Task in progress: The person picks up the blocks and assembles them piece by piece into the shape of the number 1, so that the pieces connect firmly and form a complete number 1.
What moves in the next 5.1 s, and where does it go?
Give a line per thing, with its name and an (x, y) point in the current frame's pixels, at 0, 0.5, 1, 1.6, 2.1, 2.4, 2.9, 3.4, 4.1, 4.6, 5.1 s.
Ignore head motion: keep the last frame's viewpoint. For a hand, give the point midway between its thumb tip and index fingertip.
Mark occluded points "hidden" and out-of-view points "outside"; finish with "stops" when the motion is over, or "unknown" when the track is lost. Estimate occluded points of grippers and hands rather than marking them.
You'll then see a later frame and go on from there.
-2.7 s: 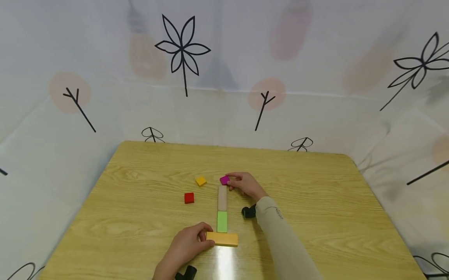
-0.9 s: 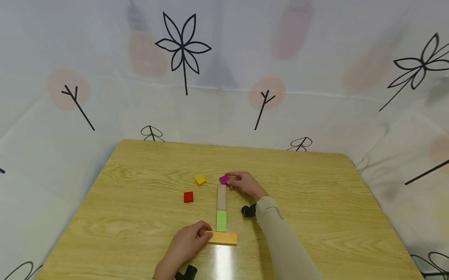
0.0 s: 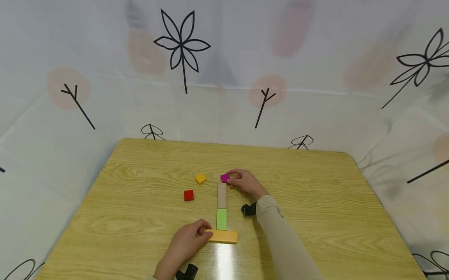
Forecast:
small yellow block: (201, 179) (201, 179) (201, 179) (201, 179) (201, 179) (201, 179) (201, 179) (201, 177) (202, 177) (206, 177) (212, 178)
left hand: (218, 233) (218, 232) (218, 229) (212, 218) (204, 203) (204, 187) (202, 179) (206, 178) (207, 179) (210, 177) (217, 178)

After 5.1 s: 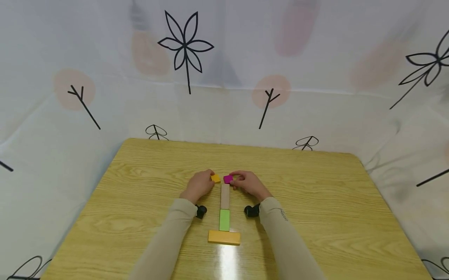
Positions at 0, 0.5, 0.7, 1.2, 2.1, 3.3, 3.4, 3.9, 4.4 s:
left hand: (220, 179) (223, 179) (224, 180) (225, 180) (226, 181) (223, 179) (223, 179) (210, 177) (202, 180)

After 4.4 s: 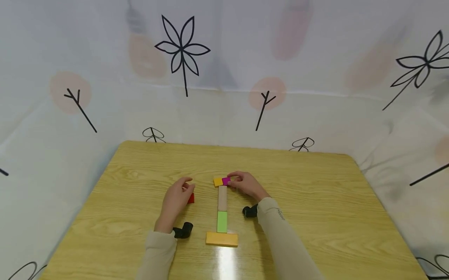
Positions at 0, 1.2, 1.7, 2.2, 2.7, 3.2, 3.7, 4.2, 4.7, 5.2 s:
small red block: (191, 198) (191, 198) (191, 198) (190, 199) (192, 200) (193, 200) (193, 200) (196, 196) (204, 192) (206, 188)
left hand: (200, 182) (192, 198) (194, 197) (197, 199) (197, 201) (198, 203) (197, 202) (200, 198) (209, 193) (211, 189)

